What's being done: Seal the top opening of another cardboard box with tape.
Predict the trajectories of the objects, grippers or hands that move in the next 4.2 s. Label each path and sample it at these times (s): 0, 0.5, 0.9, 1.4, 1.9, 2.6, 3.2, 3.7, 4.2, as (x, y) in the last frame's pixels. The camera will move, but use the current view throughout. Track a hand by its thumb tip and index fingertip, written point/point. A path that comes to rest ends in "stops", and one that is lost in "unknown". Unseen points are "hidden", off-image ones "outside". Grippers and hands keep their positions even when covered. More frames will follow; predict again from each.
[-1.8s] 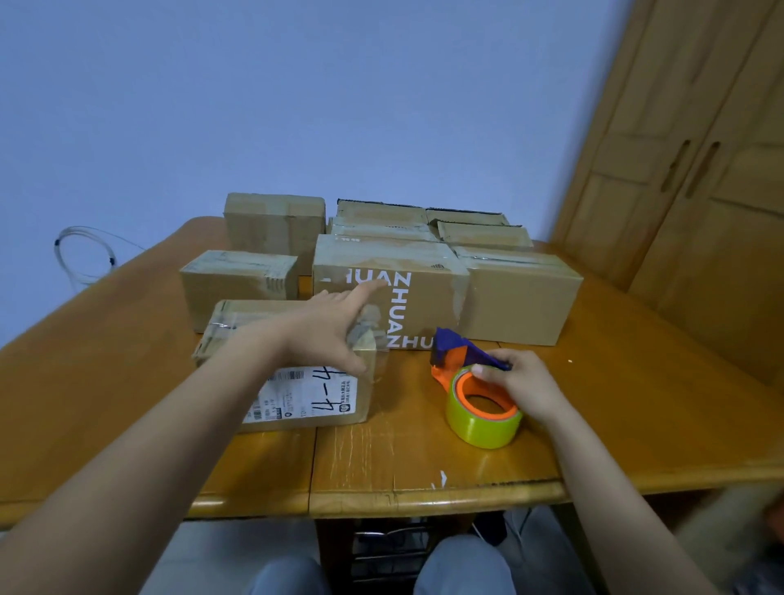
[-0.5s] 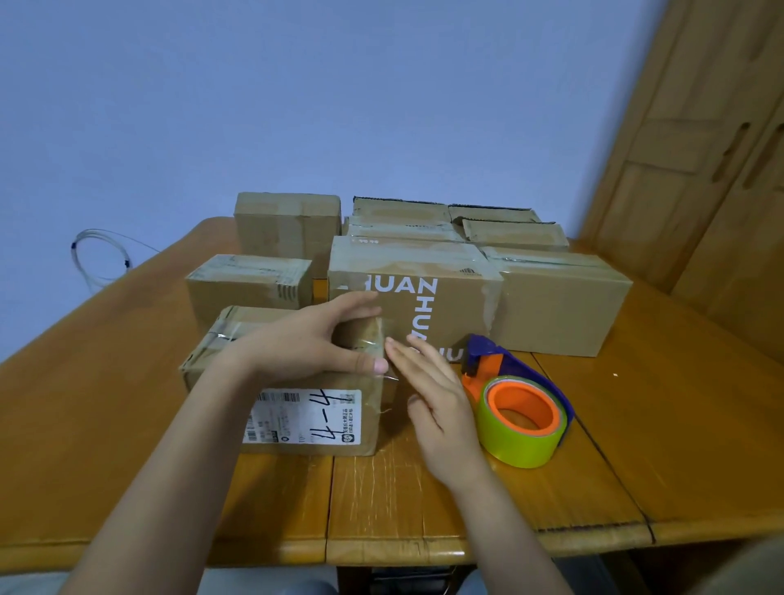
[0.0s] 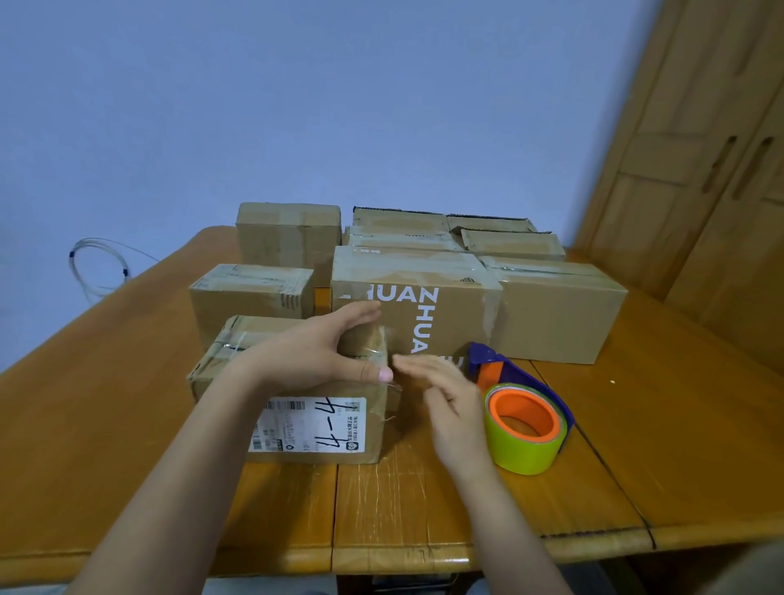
right hand: (424, 385)/(396, 353) (389, 331)/(381, 324) (389, 329)/(381, 334) (389, 336)/(378, 340) (400, 356)/(382, 335) (390, 382)/(386, 389) (379, 388)/(405, 348) (377, 387)/(375, 344) (374, 383)/(383, 341)

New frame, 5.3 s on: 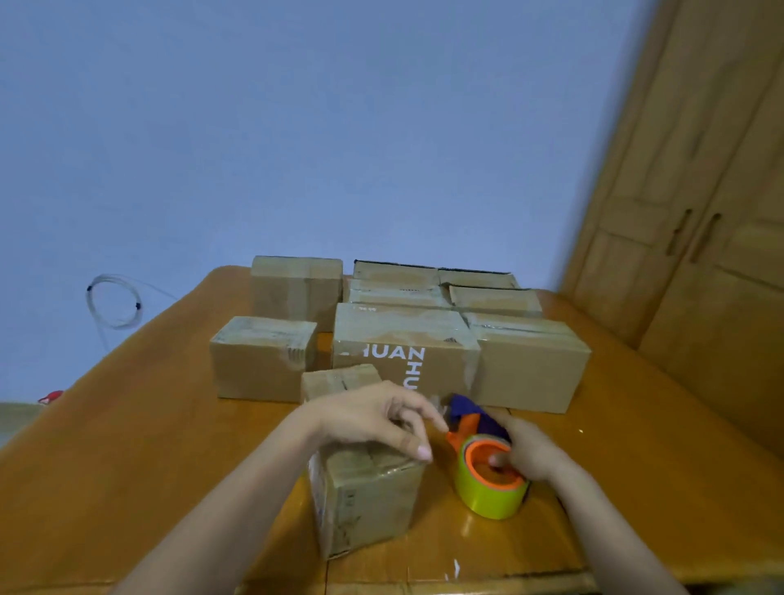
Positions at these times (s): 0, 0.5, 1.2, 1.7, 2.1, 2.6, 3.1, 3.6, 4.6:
small cardboard box with 4-4 label and yellow sticker: (361, 464) (353, 457) (383, 464) stops
blue and orange tape dispenser with yellow-green roll: (485, 459) (508, 416) (475, 358) (461, 340) (463, 343) (470, 326) (465, 337) (465, 332) (470, 333)
left hand: (427, 456)/(446, 431) (389, 411)/(383, 368) (373, 311)/(384, 335) (400, 307)/(407, 334) (393, 323)/(403, 347) (367, 294)/(420, 349) (379, 294)/(427, 354) (377, 293)/(430, 358) (414, 314)/(429, 338)
right hand: (486, 462)/(487, 414) (515, 406)/(489, 373) (487, 344)/(461, 312) (493, 333)/(453, 294) (486, 334)/(455, 299) (504, 322)/(471, 287) (500, 329)/(465, 300) (503, 325)/(474, 294) (518, 328)/(484, 290)

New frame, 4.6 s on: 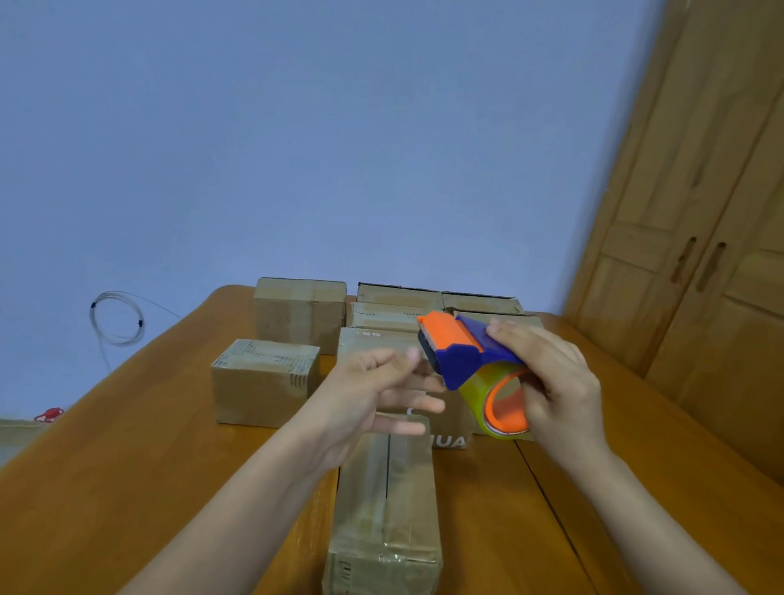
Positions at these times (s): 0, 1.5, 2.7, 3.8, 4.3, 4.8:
blue and orange tape dispenser with yellow-green roll: (480, 373) (450, 385) (503, 404) (499, 420) (500, 421) (496, 432)
left hand: (421, 348)/(435, 372) (382, 365)/(385, 371) (340, 378)/(335, 396) (343, 394)/(338, 414) (344, 396)/(337, 416) (343, 399)/(336, 422)
right hand: (527, 363)/(492, 323) (480, 398)/(443, 341) (547, 427)/(489, 365) (533, 433)/(487, 382) (533, 439)/(486, 383) (532, 445)/(484, 392)

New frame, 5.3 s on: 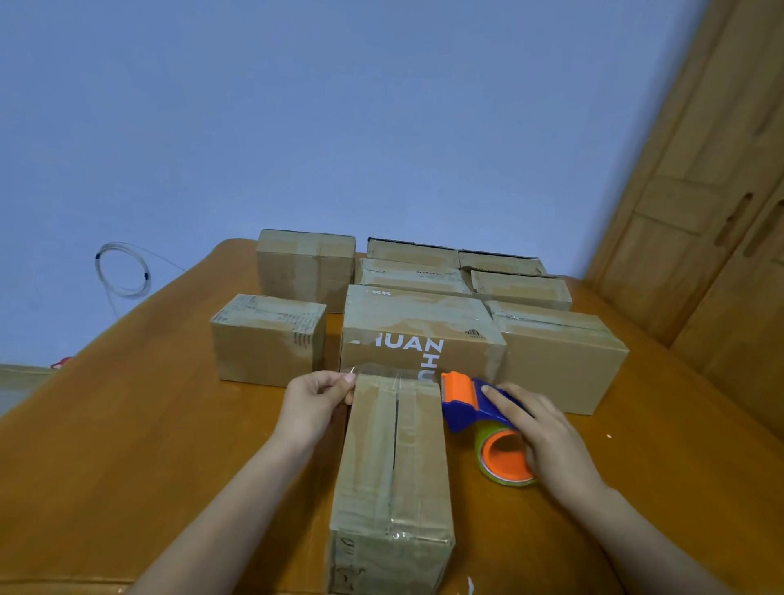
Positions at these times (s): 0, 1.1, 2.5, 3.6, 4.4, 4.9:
small cardboard box with 4-4 label and yellow sticker: (393, 481) (318, 480) (292, 489) (276, 534) (282, 530) (272, 536)
blue and orange tape dispenser with yellow-green roll: (494, 428) (444, 453) (436, 486) (432, 530) (446, 472) (475, 492)
left hand: (351, 376)/(358, 396) (331, 334)/(329, 370) (390, 391)/(335, 331) (387, 427)/(339, 331) (385, 411)/(353, 325) (388, 413)/(350, 329)
right hand: (514, 429)/(487, 383) (440, 504)/(448, 421) (458, 494)/(436, 416) (451, 506)/(407, 438) (438, 414)/(401, 412) (472, 437)/(409, 433)

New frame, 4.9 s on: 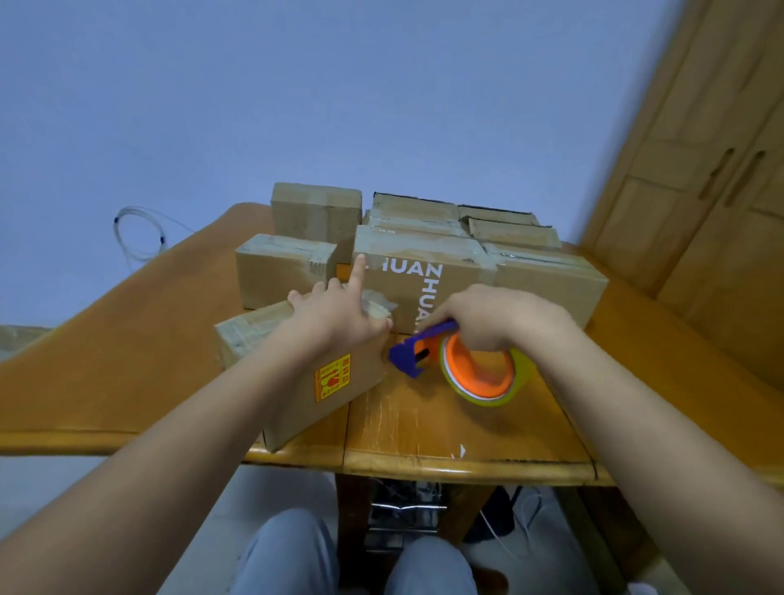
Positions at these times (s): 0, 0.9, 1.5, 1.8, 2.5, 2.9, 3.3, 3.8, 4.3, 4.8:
small cardboard box with 4-4 label and yellow sticker: (306, 366) (285, 354) stops
blue and orange tape dispenser with yellow-green roll: (466, 361) (499, 372) stops
left hand: (394, 314)/(361, 246) (361, 365)/(376, 263) (361, 368)/(366, 259) (362, 369)/(369, 261) stops
right hand: (464, 324)/(411, 329) (470, 332)/(458, 288) (393, 359)/(364, 314) (381, 365)/(353, 317) (360, 312)/(354, 304) (366, 313)/(361, 310) (369, 320)/(360, 313) (379, 334)/(362, 313) (369, 334)/(367, 303) (363, 348)/(357, 359)

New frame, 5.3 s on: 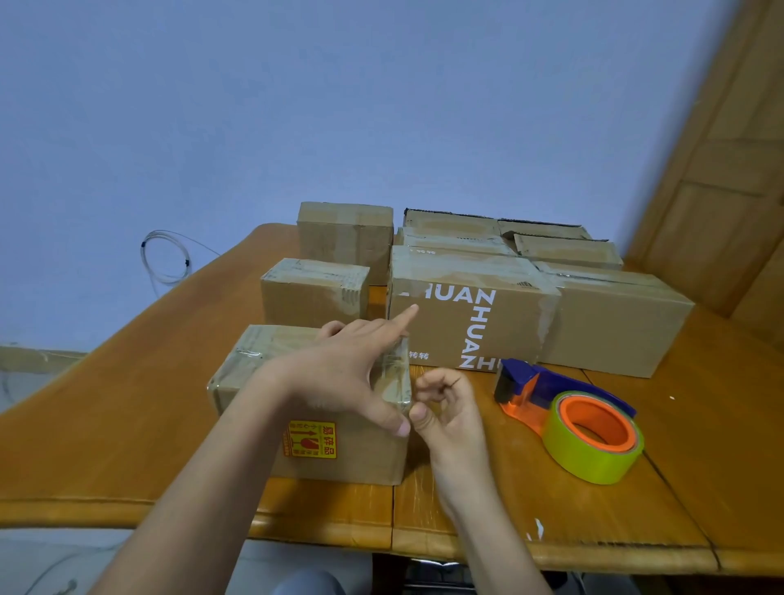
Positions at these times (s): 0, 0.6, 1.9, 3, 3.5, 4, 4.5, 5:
small cardboard box with 4-4 label and yellow sticker: (312, 407) (311, 409) (315, 430) (371, 109) (347, 195) (343, 245) (344, 251) (342, 241)
left hand: (412, 431)/(421, 299) (415, 429)/(410, 290) (323, 426)/(336, 337) (378, 126)/(380, 69) (351, 202)/(352, 163) (347, 255)/(349, 216) (354, 250)/(349, 236) (463, 217)/(448, 203)
right hand: (403, 410)/(410, 383) (390, 405)/(381, 331) (335, 420)/(346, 339) (394, 120)/(392, 87) (362, 199)/(364, 173) (362, 245)/(362, 224) (371, 233)/(362, 232) (510, 214)/(495, 211)

